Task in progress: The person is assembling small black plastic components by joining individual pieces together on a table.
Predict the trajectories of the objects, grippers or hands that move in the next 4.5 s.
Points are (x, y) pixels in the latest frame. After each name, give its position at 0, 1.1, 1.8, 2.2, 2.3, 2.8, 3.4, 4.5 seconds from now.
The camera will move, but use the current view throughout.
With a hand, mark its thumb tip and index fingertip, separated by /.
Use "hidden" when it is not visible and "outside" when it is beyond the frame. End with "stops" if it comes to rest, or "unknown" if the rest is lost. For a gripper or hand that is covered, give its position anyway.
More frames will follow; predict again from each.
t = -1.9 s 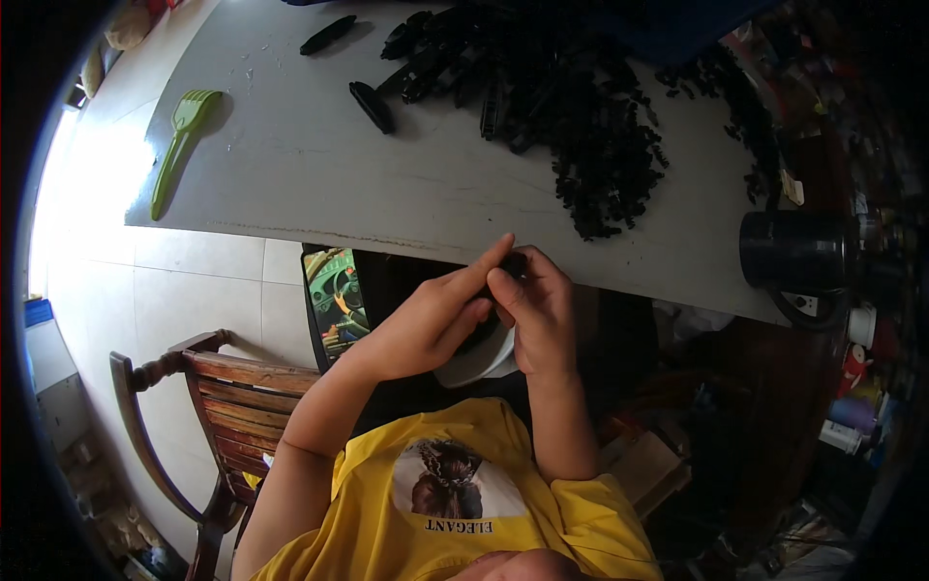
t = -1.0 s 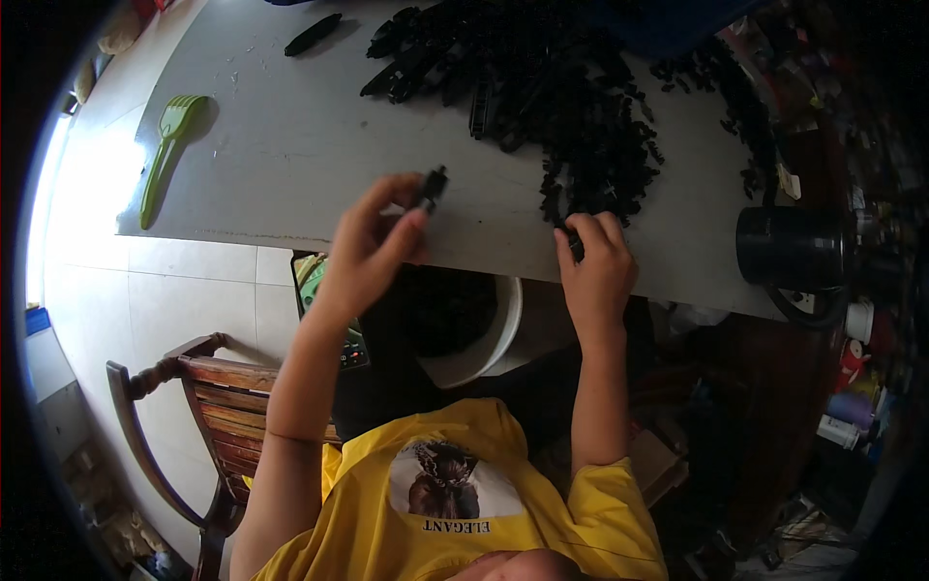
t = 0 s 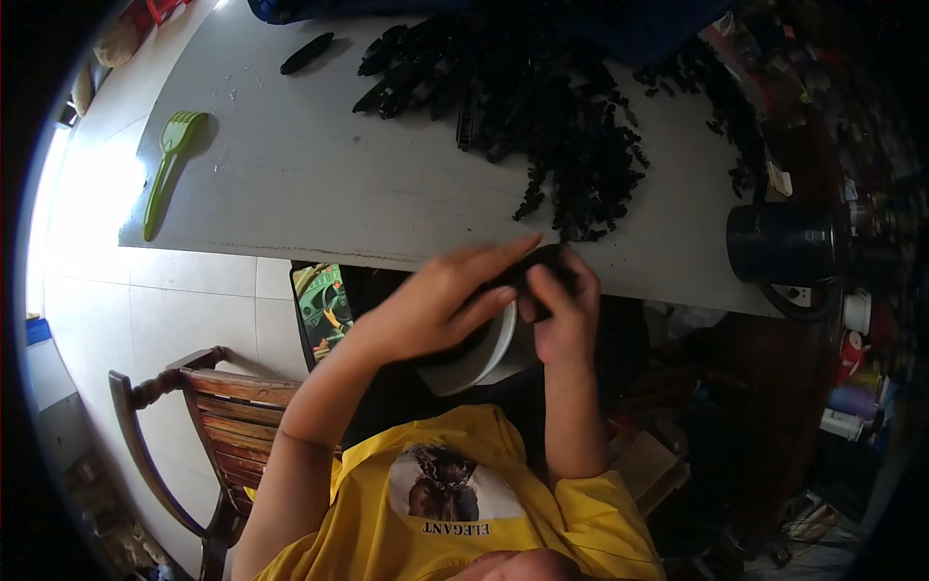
black oblong plastic shell: hidden (546, 304) (514, 344) (507, 358) (494, 351) hidden hidden hidden
black oblong plastic shell: (528, 267) (576, 255) (538, 291) (528, 309) hidden hidden hidden hidden
black oblong plastic shell: hidden (463, 219) (489, 254) (501, 293) (492, 302) hidden hidden hidden
black oblong plastic shell: hidden (431, 163) (431, 163) (431, 163) (431, 163) (437, 157) (481, 212) (541, 228)
black oblong plastic shell: hidden (445, 122) (445, 122) (445, 122) (445, 122) (445, 122) (445, 122) (434, 148)
left hand: (502, 287)/(525, 218) (466, 240)/(459, 201) (476, 293)/(488, 222) (474, 333)/(497, 259) (455, 336)/(483, 274) (429, 180)/(429, 137) (459, 233)/(476, 194) (428, 169)/(425, 154)
right hand: (540, 266)/(538, 266) (533, 240)/(531, 240) (489, 285)/(495, 279) (491, 306)/(496, 295) (477, 316)/(481, 296) (547, 205)/(539, 193) (492, 241)/(493, 240) (505, 220)/(511, 208)

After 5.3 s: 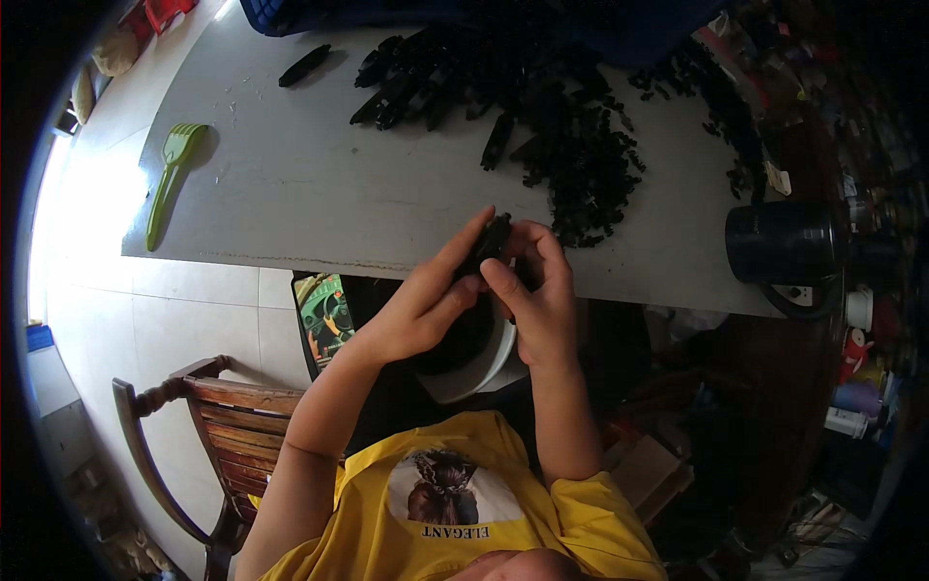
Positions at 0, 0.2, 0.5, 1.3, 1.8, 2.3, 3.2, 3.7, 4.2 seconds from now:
black oblong plastic shell: (527, 272) (537, 281) (540, 292) hidden hidden hidden hidden hidden hidden
black oblong plastic shell: (488, 245) (497, 250) (504, 260) (590, 304) (579, 270) (561, 271) (559, 306) (557, 302) hidden
black oblong plastic shell: (498, 141) (498, 141) (498, 141) (498, 141) (464, 173) (522, 235) (518, 258) (516, 277) hidden
left hand: (471, 285)/(485, 216) (480, 290)/(494, 217) (490, 304)/(498, 225) (505, 231)/(526, 185) (440, 189)/(451, 160) (485, 248)/(496, 222) (497, 255)/(504, 223) (492, 296)/(511, 245) (458, 90)/(441, 45)
right hand: (487, 258)/(498, 240) (497, 267)/(518, 245) (503, 279)/(511, 285) (605, 284)/(588, 279) (543, 252)/(551, 243) (529, 255)/(533, 247) (520, 292)/(517, 286) (522, 278)/(529, 278) (472, 326)/(473, 303)

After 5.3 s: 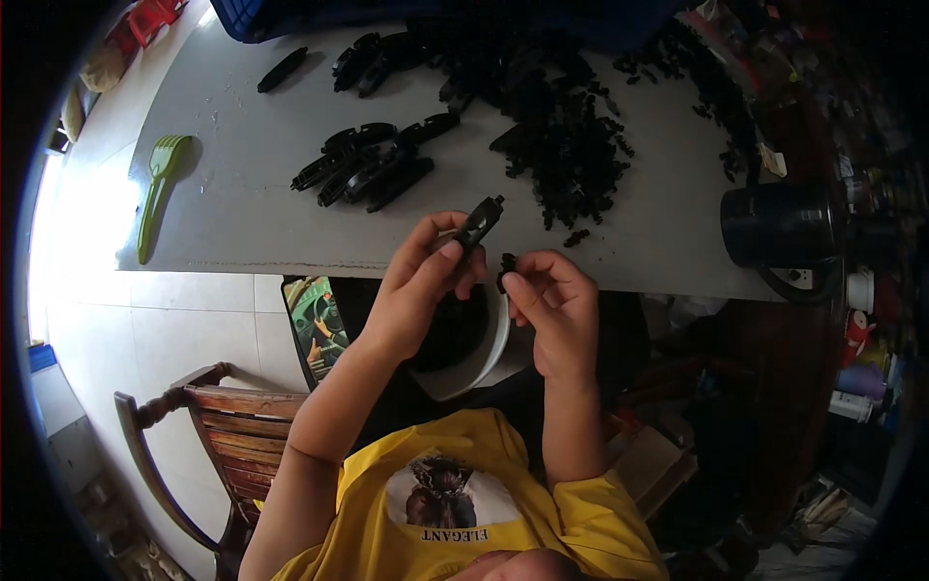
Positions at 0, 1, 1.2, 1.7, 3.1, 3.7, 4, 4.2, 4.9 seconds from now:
black oblong plastic shell: (475, 229) (501, 293) (581, 282) (582, 282) (559, 287) (527, 321) (505, 343) (505, 346) (505, 354)
black oblong plastic shell: hidden hidden hidden (443, 224) (592, 258) (588, 254) (524, 296) (531, 297) (524, 308)
black oblong plastic shell: (399, 184) (399, 184) (399, 184) (399, 184) (399, 184) (414, 232) (462, 246) (458, 244) (485, 293)
small black plastic clip: (576, 238) (576, 238) (576, 238) (543, 261) hidden hidden hidden hidden hidden
small black plastic clip: hidden hidden hidden hidden hidden (554, 232) (481, 277) (487, 276) hidden
left hand: (450, 244)/(470, 223) (485, 314)/(498, 242) (440, 251)/(440, 187) (411, 215)/(417, 206) (424, 222)/(403, 175) (416, 251)/(406, 213) (454, 261)/(466, 239) (453, 264)/(462, 233) (469, 337)/(487, 262)
right hand: (508, 275)/(512, 271) (506, 301)/(510, 274) (571, 281)/(575, 261) (544, 270)/(549, 268) (566, 234)/(573, 232) (559, 241)/(559, 237) (484, 287)/(487, 277) (486, 291)/(490, 283) (478, 313)/(483, 299)

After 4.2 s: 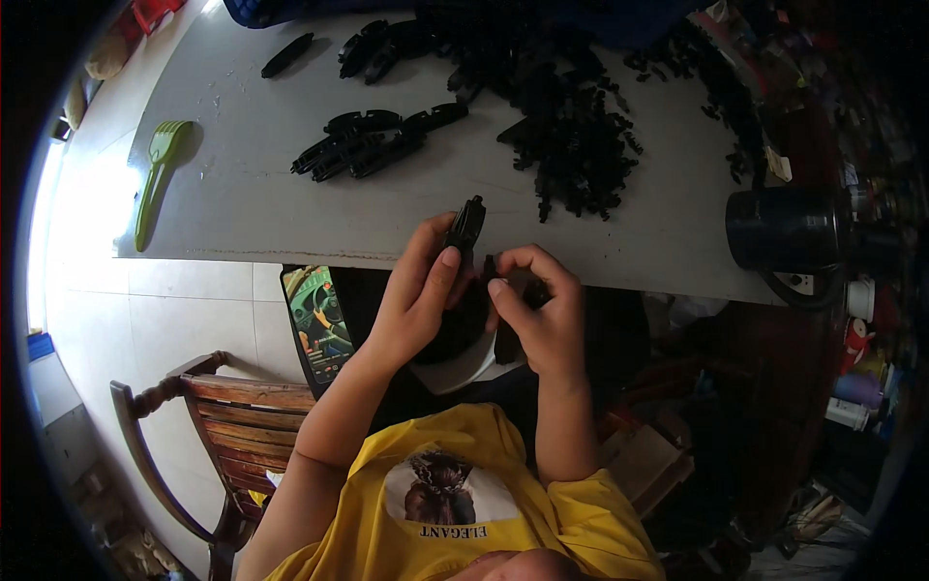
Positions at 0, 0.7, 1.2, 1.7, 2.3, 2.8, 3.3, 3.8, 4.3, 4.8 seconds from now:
black oblong plastic shell: (462, 235) (489, 286) hidden hidden hidden hidden hidden hidden hidden hidden
black oblong plastic shell: (388, 154) (388, 154) (386, 148) (443, 239) (483, 256) (587, 234) (582, 218) (585, 220) (526, 342) (476, 381)
black oblong plastic shell: (436, 118) (436, 118) (436, 118) (436, 118) (436, 118) (436, 118) (437, 198) (436, 270) (433, 318) (408, 342)
left hand: (455, 256)/(464, 224) (469, 331)/(490, 255) (385, 181)/(389, 142) (431, 233)/(448, 210) (468, 294)/(482, 224) (453, 170)/(440, 119) (435, 219)/(425, 176) (435, 291)/(436, 254) (433, 331)/(441, 290) (412, 351)/(416, 303)
right hand: (488, 284)/(493, 276) (480, 307)/(485, 293) (530, 218)/(543, 205) (512, 278)/(513, 273) (492, 259)/(496, 253) (602, 224)/(600, 212) (572, 207)/(584, 193) (568, 208)/(582, 194) (479, 332)/(491, 314) (439, 370)/(449, 358)

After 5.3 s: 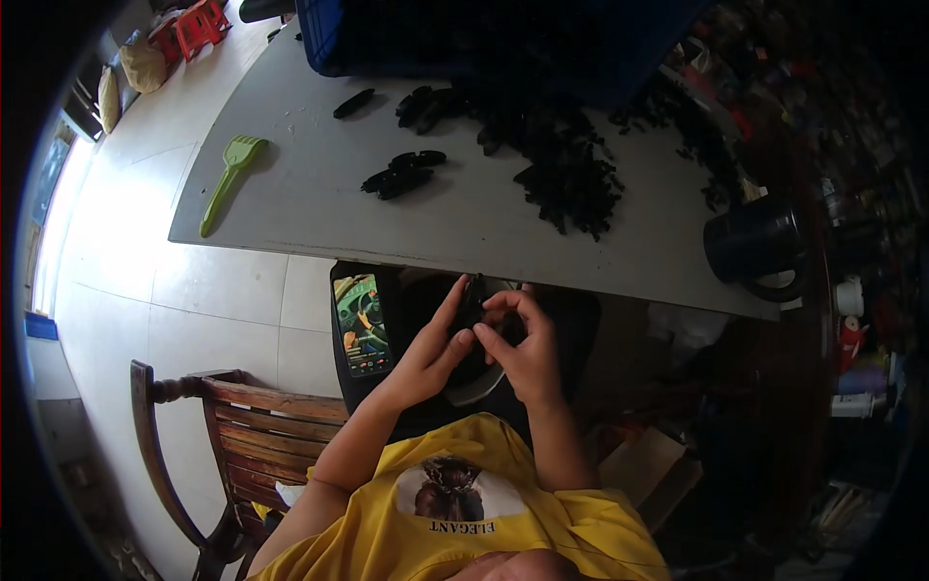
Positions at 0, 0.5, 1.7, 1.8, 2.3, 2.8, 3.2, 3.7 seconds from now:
black oblong plastic shell: (470, 302) (495, 304) hidden hidden hidden hidden hidden hidden
black oblong plastic shell: (405, 183) (405, 183) (465, 250) (471, 255) (479, 267) (491, 281) (482, 321) hidden
black oblong plastic shell: hidden hidden (387, 178) (387, 178) (387, 178) (387, 178) (387, 178) (416, 200)
left hand: (470, 337)/(463, 283) (477, 340)/(486, 285) (460, 262)/(462, 237) (466, 264)/(471, 244) (473, 277)/(479, 258) (485, 313)/(491, 253) (445, 292)/(465, 258) (400, 213)/(401, 185)
right hand: (477, 328)/(486, 306) (478, 320)/(486, 313) (564, 255)/(575, 251) (555, 265)/(565, 260) (496, 299)/(498, 292) (499, 296)/(501, 295) (484, 325)/(486, 306) (529, 253)/(538, 240)

